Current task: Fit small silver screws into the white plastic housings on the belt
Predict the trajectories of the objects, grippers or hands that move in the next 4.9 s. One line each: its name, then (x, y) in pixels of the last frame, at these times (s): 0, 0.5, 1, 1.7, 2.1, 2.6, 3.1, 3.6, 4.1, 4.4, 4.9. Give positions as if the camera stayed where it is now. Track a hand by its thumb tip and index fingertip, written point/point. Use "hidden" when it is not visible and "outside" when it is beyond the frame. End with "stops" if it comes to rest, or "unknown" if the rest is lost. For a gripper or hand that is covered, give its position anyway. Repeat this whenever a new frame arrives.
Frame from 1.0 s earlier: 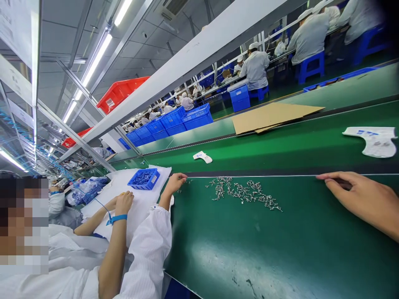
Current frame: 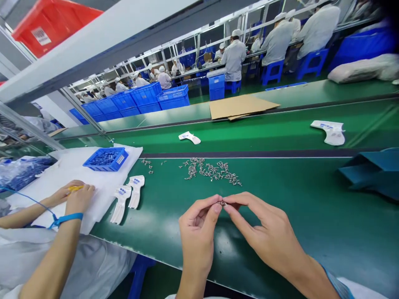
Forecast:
white plastic housing with blue buttons: (136, 189) (136, 189) (136, 189) (136, 189) (136, 189) (136, 189) (134, 188) (193, 222) (208, 223) (209, 224) (219, 220)
small tangle of silver screws: (222, 203) (225, 211) (231, 222) (230, 221) (230, 219) hidden hidden hidden hidden hidden hidden
left hand: (219, 205)/(218, 199) (220, 212)/(223, 208) (225, 223)/(229, 216) (222, 228)/(230, 224) (228, 219)/(231, 214) (200, 204)/(206, 202) (148, 202)/(148, 194) (198, 262)/(210, 247) (218, 265)/(227, 253) (221, 269)/(230, 257) (228, 254)/(236, 250)
right hand: (226, 207)/(222, 205) (225, 215)/(222, 216) (231, 221)/(236, 234) (233, 219)/(231, 228) (236, 225)/(228, 226) (228, 202)/(226, 206) (223, 204)/(221, 202) (220, 198)/(218, 201) (216, 203)/(210, 199) (220, 200)/(218, 203) (230, 243)/(227, 235)

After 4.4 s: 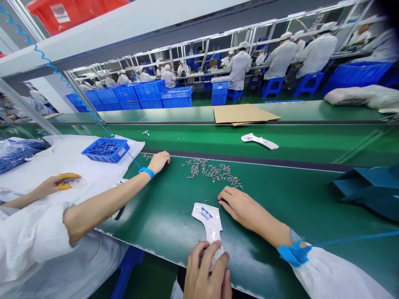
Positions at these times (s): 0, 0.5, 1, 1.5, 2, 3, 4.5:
white plastic housing with blue buttons: (211, 223) (224, 219) (224, 219) (226, 225) stops
left hand: (220, 267)/(230, 256) (231, 252)/(239, 249) (224, 246)/(231, 244) (231, 253)/(224, 226) (231, 253)/(225, 226) (228, 250)/(224, 228) (235, 255)/(228, 226)
right hand: (222, 200)/(220, 204) (236, 241)/(231, 234) (227, 236)/(229, 245) (231, 233)/(233, 243) (230, 232)/(234, 242) (223, 196)/(223, 200) (234, 235)/(237, 246)

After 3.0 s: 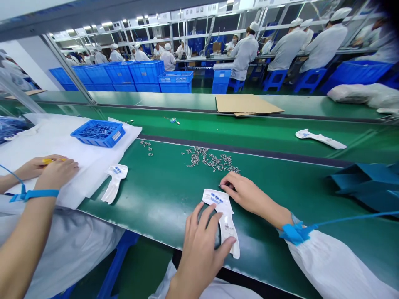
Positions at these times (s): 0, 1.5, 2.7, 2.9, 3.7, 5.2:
white plastic housing with blue buttons: (224, 213) (227, 212) (223, 204) (224, 203) (274, 135) (325, 136)
white plastic housing with blue buttons: (115, 182) (115, 182) (115, 182) (115, 182) (115, 182) (222, 221)
left hand: (227, 237)/(224, 216) (233, 241)/(227, 214) (224, 233)/(226, 211) (225, 232)/(226, 213) (139, 196)/(136, 186) (231, 195)/(236, 188)
right hand: (224, 186)/(223, 189) (233, 223)/(236, 233) (226, 218)/(224, 210) (226, 219)/(223, 209) (271, 141)/(276, 136) (247, 177)/(242, 182)

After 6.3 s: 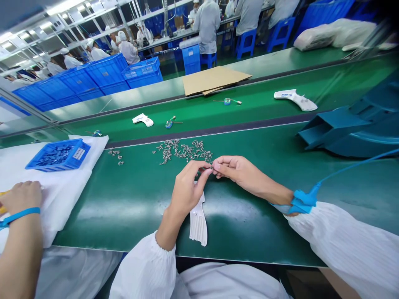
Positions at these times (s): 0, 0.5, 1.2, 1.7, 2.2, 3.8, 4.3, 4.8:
right hand: (212, 167)/(213, 171) (212, 167)/(213, 171) (216, 173)/(213, 176) (214, 177)/(214, 174) (213, 175)/(216, 167) (226, 160)/(223, 163) outside (217, 162)/(212, 159)

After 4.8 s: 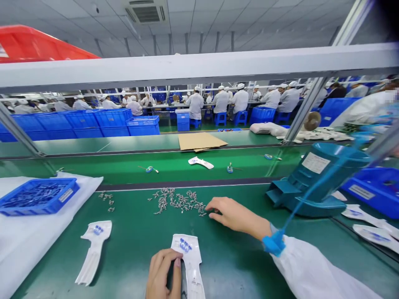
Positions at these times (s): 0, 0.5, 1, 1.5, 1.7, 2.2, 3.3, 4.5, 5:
white plastic housing with blue buttons: (191, 262) (191, 262) (189, 269) (186, 272) (186, 271) (186, 271) (191, 268) (183, 264) (192, 263)
left hand: (178, 260)/(183, 260) (179, 263)/(185, 260) outside/(189, 254) outside/(189, 253) outside/(190, 253) outside/(189, 254) outside/(189, 254) (184, 283)/(188, 279) outside/(191, 260)
right hand: (212, 214)/(207, 211) (216, 216)/(214, 221) (200, 275)/(199, 287) (200, 274)/(202, 285) (201, 276)/(203, 285) (200, 277)/(198, 278) (199, 226)/(195, 227) (183, 271)/(191, 283) (197, 274)/(201, 283)

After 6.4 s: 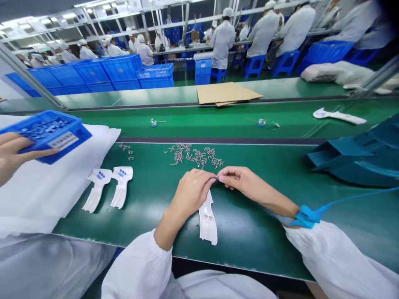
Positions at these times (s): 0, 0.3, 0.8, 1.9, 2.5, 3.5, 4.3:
white plastic housing with blue buttons: (206, 213) (206, 213) (206, 213) (206, 213) (206, 213) (206, 213) (203, 204)
left hand: (214, 180)/(217, 180) (215, 177)/(218, 184) (215, 174)/(213, 188) (217, 182)/(221, 178) (213, 180)/(216, 185) (203, 197)/(205, 194) (211, 228)/(209, 220)
right hand: (216, 178)/(217, 182) (222, 175)/(219, 178) (221, 178)/(220, 183) (219, 177)/(222, 184) (217, 181)/(218, 186) (235, 176)/(225, 175) (235, 198)/(233, 201)

